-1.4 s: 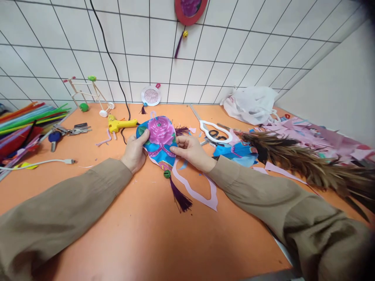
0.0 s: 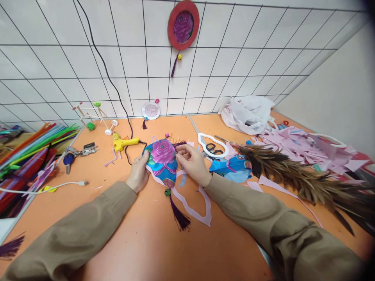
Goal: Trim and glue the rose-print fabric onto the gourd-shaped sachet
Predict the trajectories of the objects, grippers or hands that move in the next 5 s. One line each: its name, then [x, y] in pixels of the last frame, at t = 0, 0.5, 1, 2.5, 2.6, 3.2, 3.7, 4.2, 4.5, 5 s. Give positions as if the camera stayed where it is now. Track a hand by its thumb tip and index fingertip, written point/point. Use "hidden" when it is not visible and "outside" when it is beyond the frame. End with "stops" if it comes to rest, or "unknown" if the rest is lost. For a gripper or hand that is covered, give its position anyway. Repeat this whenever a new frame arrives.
rose-print fabric cutout: [162, 160] [160, 155] [175, 143] [168, 162] [169, 159] [169, 182] [170, 174] [173, 157] [168, 153] [165, 151]
pink gourd-shaped sachet with tassel: [161, 178] [158, 171] [161, 164] [159, 173] [160, 172] [166, 170] stops
left hand: [150, 149]/[155, 156] [155, 153]/[158, 157] [153, 152]/[157, 156] [157, 154]/[160, 152] [158, 155]/[158, 148] [160, 155]/[174, 160] [164, 158]/[174, 161] [165, 161]/[162, 166] [158, 153]/[152, 159] [147, 143]/[145, 150]
right hand: [176, 155]/[175, 151] [164, 166]/[162, 163] [178, 150]/[178, 145] [173, 153]/[179, 155] [175, 151]/[180, 154] [168, 167]/[163, 161] [173, 155]/[178, 157] [182, 144]/[186, 146] [181, 146]/[186, 149] [181, 144]/[188, 148]

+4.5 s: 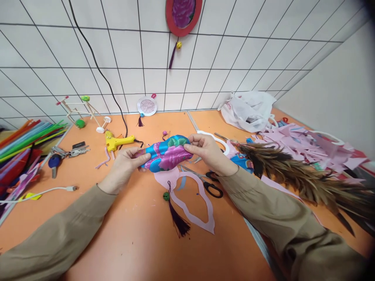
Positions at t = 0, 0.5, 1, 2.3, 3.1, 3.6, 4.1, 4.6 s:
rose-print fabric cutout: [166, 155] [163, 152] [163, 151] [153, 176] [166, 167] [162, 173] [162, 165] [159, 154]
left hand: [155, 155]/[149, 161] [143, 144]/[140, 152] [141, 143]/[141, 147] [162, 152]/[159, 159] [170, 170]/[166, 170] [158, 179]/[158, 180] [156, 167]/[153, 172] [153, 150]/[149, 147]
right hand: [181, 147]/[186, 150] [180, 145]/[189, 149] [181, 145]/[186, 149] [166, 171]/[169, 171] [171, 158]/[178, 161] [173, 154]/[180, 157] [177, 147]/[185, 150] [176, 153]/[186, 156]

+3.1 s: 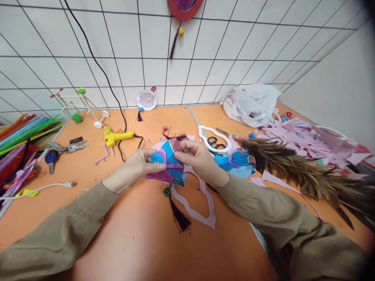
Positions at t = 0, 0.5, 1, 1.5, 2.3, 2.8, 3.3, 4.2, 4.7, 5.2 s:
rose-print fabric cutout: [167, 163] [162, 169] [162, 161] [159, 149] [166, 163] [165, 161] [164, 162] [163, 153] stops
pink gourd-shaped sachet with tassel: [159, 148] [159, 148] [159, 148] [159, 148] [159, 148] [159, 148] [167, 183] [165, 175] stops
left hand: [171, 166]/[167, 166] [158, 175]/[159, 176] [157, 163]/[153, 168] [153, 145]/[149, 143] [164, 149]/[167, 148] [158, 145]/[162, 145] [148, 146]/[150, 148] [163, 141]/[157, 145] [163, 140]/[158, 146] [163, 137]/[159, 143]
right hand: [172, 154]/[180, 156] [174, 150]/[181, 153] [178, 142]/[186, 145] [177, 149]/[187, 152] [175, 158]/[185, 163] [169, 145]/[170, 146] [172, 149]/[168, 148] [170, 138]/[174, 142] [170, 138]/[175, 142] [172, 133]/[177, 138]

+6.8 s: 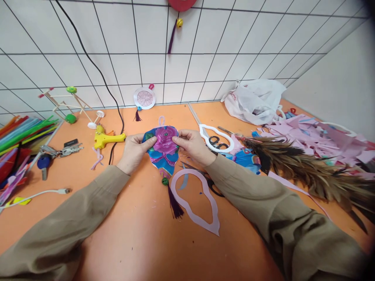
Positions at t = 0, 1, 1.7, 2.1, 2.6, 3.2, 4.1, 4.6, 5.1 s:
rose-print fabric cutout: [162, 148] [161, 149] [160, 149] [162, 149] [164, 149] [169, 151] [166, 149] [160, 146] [158, 145]
large black-handled scissors: [209, 181] [209, 181] [213, 152] [237, 124] [229, 112] [191, 115] [194, 116] [186, 136] [184, 140]
blue leftover fabric scrap: [244, 161] [244, 161] [240, 174] [231, 164] [212, 173] stops
left hand: [161, 138]/[157, 144] [158, 141]/[155, 142] [158, 140]/[156, 142] [161, 140]/[157, 145] [163, 141]/[159, 147] [170, 144]/[165, 150] [161, 139]/[159, 146] [155, 134]/[153, 139] [154, 132]/[151, 137]
right hand: [171, 138]/[177, 143] [217, 168]/[217, 170] [223, 158]/[215, 151] [228, 143]/[220, 129] [212, 131]/[220, 117] [174, 131]/[184, 119] [176, 132]/[184, 121] [188, 146]/[179, 144] [183, 146]/[177, 149]

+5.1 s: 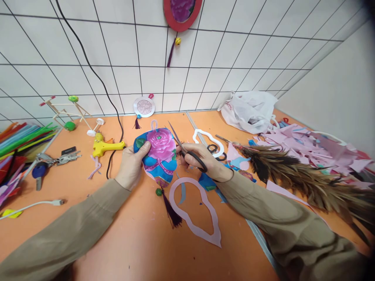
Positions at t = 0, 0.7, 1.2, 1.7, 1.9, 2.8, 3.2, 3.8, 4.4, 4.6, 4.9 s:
rose-print fabric cutout: [158, 154] [155, 158] [156, 154] [160, 155] [162, 157] [170, 153] stops
pink gourd-shaped sachet with tassel: [158, 184] [156, 184] [152, 177] [156, 183] [157, 183] [160, 180] stops
large black-handled scissors: [184, 151] [180, 160] [158, 190] [184, 147] [190, 133] stops
left hand: [153, 141]/[151, 146] [154, 144]/[152, 146] [156, 143]/[153, 147] [158, 142]/[157, 143] [161, 145]/[159, 148] [175, 164]/[166, 159] [167, 158]/[162, 160] [167, 167]/[163, 162] [171, 161]/[169, 157] [175, 164]/[168, 158] [173, 159]/[167, 157]
right hand: [183, 156]/[177, 158] [175, 171]/[167, 161] [163, 194]/[147, 180] [178, 154]/[181, 146] [182, 145]/[181, 133] stops

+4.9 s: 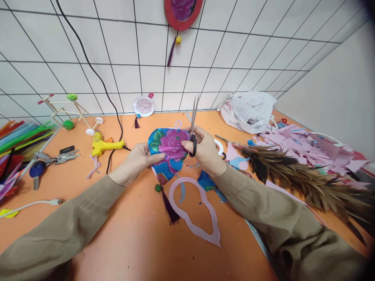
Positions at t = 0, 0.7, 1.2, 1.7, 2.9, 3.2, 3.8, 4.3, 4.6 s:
rose-print fabric cutout: [169, 151] [168, 151] [168, 152] [166, 149] [165, 153] [164, 153] [159, 150] [164, 153] [163, 155]
left hand: [173, 158]/[167, 156] [170, 151]/[166, 158] [169, 149]/[165, 157] [167, 147]/[165, 149] [165, 146]/[163, 151] [164, 146]/[163, 148] [159, 142]/[157, 142] unknown
right hand: [180, 144]/[183, 133] [179, 145]/[183, 133] [178, 145]/[182, 133] [177, 144]/[181, 133] [174, 147]/[182, 138] [173, 149]/[179, 137] [180, 141]/[179, 134] [176, 146]/[182, 138] [176, 146]/[181, 138]

